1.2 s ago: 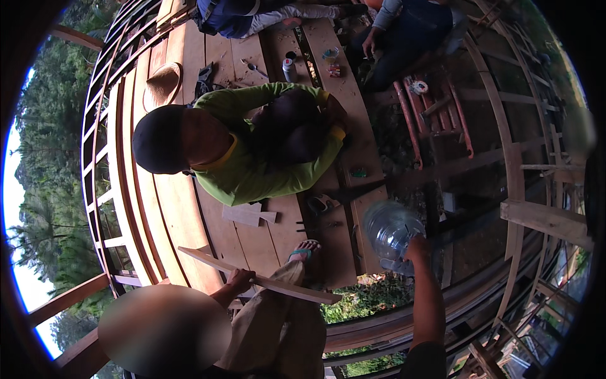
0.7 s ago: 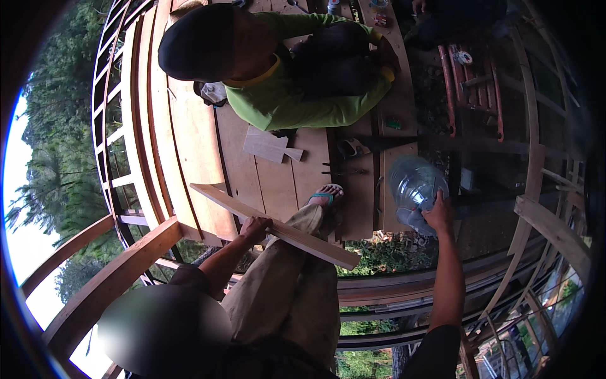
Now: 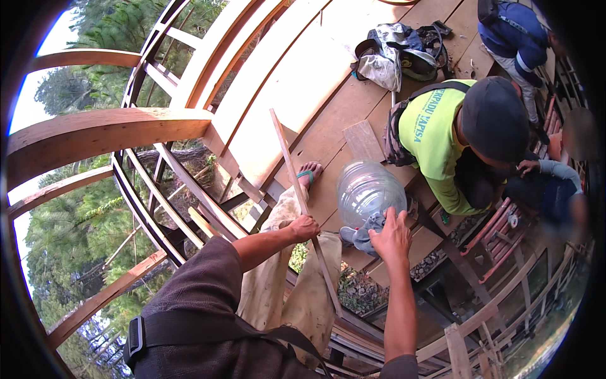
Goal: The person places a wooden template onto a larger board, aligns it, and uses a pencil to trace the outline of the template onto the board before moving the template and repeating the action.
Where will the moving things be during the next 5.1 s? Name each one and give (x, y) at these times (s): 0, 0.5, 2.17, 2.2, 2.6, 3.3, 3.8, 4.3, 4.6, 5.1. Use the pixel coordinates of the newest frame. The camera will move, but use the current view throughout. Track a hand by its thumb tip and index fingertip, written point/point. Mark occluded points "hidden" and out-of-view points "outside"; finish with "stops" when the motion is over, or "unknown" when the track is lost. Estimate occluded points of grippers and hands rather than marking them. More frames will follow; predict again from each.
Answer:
long wooden plank: (305, 214) (302, 202) (405, 248) (407, 250) (408, 242) (415, 248) (414, 244) (409, 248) (407, 245) (405, 242)
clear plastic water jug with cloth-covered top: (371, 201) (305, 101) (317, 106) stops
left hand: (312, 232)/(310, 232) (314, 236)/(316, 234) (406, 243)/(407, 233) (409, 245)/(409, 234) (417, 249)/(418, 236) (416, 240)/(425, 234) (418, 240)/(421, 233) (416, 237)/(416, 232) (414, 234)/(406, 230) (409, 232)/(404, 227)
right hand: (373, 230)/(387, 214) (293, 100)/(300, 82) (392, 318)/(392, 317) (396, 317)/(395, 316) (421, 296)/(420, 297) (425, 283)/(422, 281) (434, 272)/(433, 271) (431, 278)/(431, 278) (431, 279)/(431, 280) (432, 277)/(436, 277)

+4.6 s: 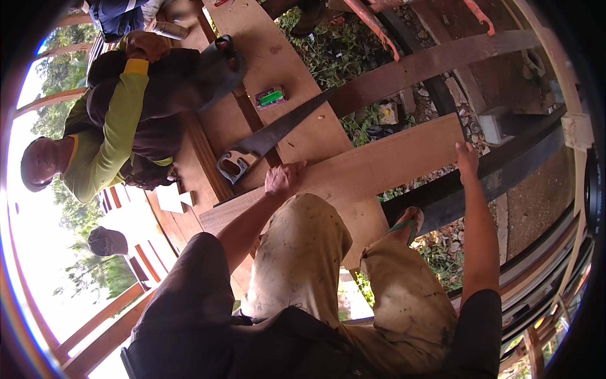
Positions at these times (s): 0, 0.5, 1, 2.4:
long wooden plank: (336, 179) (320, 183) (319, 183) (315, 191)
right hand: (457, 142)/(463, 142) (444, 141)/(450, 133) (369, 184)/(363, 171) (229, 180)/(213, 156)

